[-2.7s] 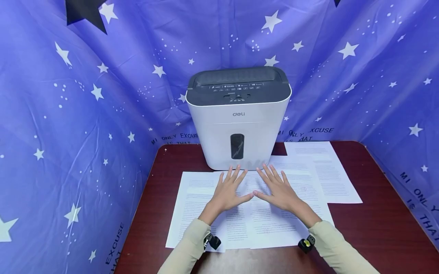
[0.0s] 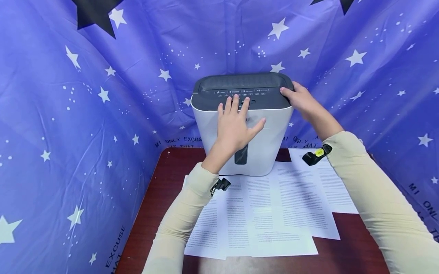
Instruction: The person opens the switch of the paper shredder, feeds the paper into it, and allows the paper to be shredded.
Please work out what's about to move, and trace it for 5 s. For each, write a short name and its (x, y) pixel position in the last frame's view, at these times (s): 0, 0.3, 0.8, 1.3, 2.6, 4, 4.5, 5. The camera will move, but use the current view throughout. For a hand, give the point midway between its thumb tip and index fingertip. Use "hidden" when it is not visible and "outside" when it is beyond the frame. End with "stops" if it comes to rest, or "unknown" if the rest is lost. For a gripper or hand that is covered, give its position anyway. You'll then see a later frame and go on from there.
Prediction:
right hand: (289, 83) (288, 84) (288, 85) (289, 85) (288, 85) (314, 67) (327, 114) (324, 153)

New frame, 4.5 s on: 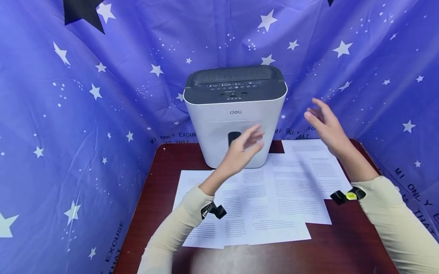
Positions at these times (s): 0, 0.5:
left hand: (267, 133) (269, 165)
right hand: (316, 104) (315, 143)

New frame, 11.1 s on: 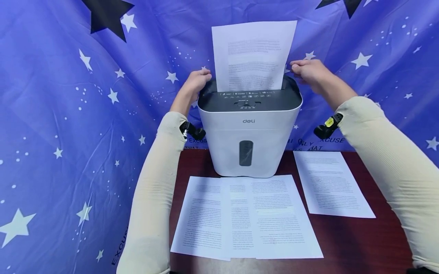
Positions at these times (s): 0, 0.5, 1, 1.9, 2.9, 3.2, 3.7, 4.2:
left hand: (216, 72) (210, 82) (210, 87) (211, 89) stops
right hand: (298, 63) (302, 74) (298, 81) stops

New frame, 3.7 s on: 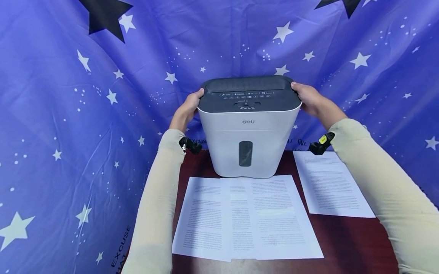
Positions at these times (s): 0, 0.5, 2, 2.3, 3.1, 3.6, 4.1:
left hand: (211, 90) (212, 92) (242, 173) (247, 187) (250, 197) (250, 198) (253, 203)
right hand: (296, 82) (297, 82) (306, 158) (305, 176) (308, 193) (307, 197) (302, 205)

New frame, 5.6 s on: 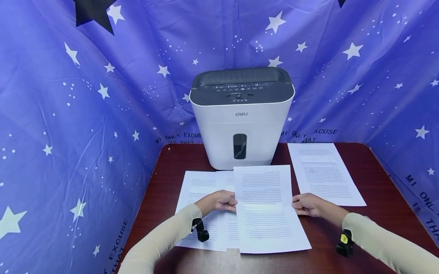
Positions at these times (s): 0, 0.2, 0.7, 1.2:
printed paper sheet with a crease: (267, 207) (266, 200) (265, 157) hidden
left hand: (245, 201) (244, 196) (241, 156) unknown
right hand: (297, 206) (296, 199) (299, 154) unknown

